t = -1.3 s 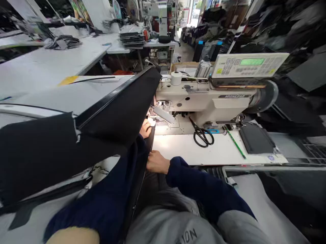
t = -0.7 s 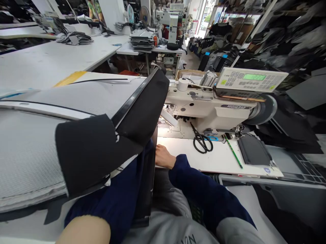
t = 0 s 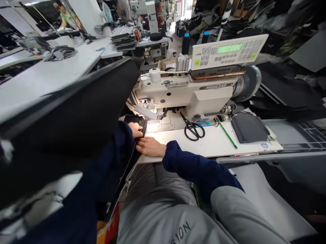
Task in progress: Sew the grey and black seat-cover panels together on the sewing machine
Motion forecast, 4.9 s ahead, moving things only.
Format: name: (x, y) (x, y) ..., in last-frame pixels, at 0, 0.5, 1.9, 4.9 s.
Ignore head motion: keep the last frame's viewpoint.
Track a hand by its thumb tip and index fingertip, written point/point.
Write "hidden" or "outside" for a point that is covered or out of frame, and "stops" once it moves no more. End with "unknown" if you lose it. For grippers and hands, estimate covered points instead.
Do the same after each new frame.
grey and black seat-cover panel: (71, 139) (95, 139) (118, 119) (114, 113)
left hand: (144, 131)/(142, 129) (143, 133)/(144, 133) (146, 132)/(144, 128) (142, 121)/(140, 118)
right hand: (138, 147)/(138, 147) (142, 148)/(143, 149) (146, 152)/(145, 152) (145, 155)/(145, 154)

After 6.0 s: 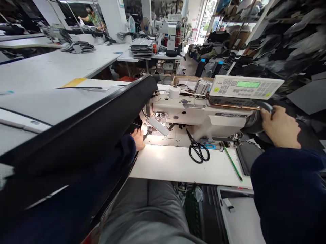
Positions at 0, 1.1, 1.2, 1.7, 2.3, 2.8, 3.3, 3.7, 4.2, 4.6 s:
grey and black seat-cover panel: (71, 146) (61, 147) (59, 146) (64, 139) (69, 132) stops
black scissors: (196, 148) (162, 169) (151, 158) (160, 156) (203, 151) (203, 151) (203, 151) (206, 155) (193, 158) (168, 141)
left hand: (142, 143)/(143, 131) (132, 149)/(131, 133) (131, 149)/(131, 133) (126, 149)/(129, 134) (117, 165)/(124, 155) (159, 146)/(160, 137) (161, 142)/(163, 134) (174, 148)/(174, 138) (146, 156)/(147, 147) (146, 155)/(147, 147)
right hand: (266, 109)/(272, 108) (166, 162)/(159, 160) (155, 148)/(145, 154) (156, 158)/(159, 156) (168, 140)/(167, 138) (168, 135)/(164, 135) (162, 138)/(161, 132) (209, 163)/(207, 157) (196, 165)/(195, 150) (167, 144)/(170, 135)

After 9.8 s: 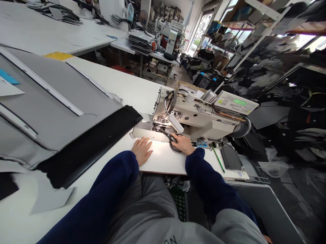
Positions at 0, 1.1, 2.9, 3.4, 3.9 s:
black scissors: (172, 139) (174, 150) (236, 156) stops
empty metal bobbin: hidden hidden hidden (246, 168) (216, 155)
left hand: (151, 150)/(151, 143) (146, 143)/(149, 141) (218, 165)/(223, 158) (241, 199)/(242, 193) (202, 172)/(198, 167)
right hand: (172, 141)/(172, 134) (176, 154)/(172, 144) (295, 148)/(279, 147) (254, 178)/(235, 174) (215, 162)/(212, 158)

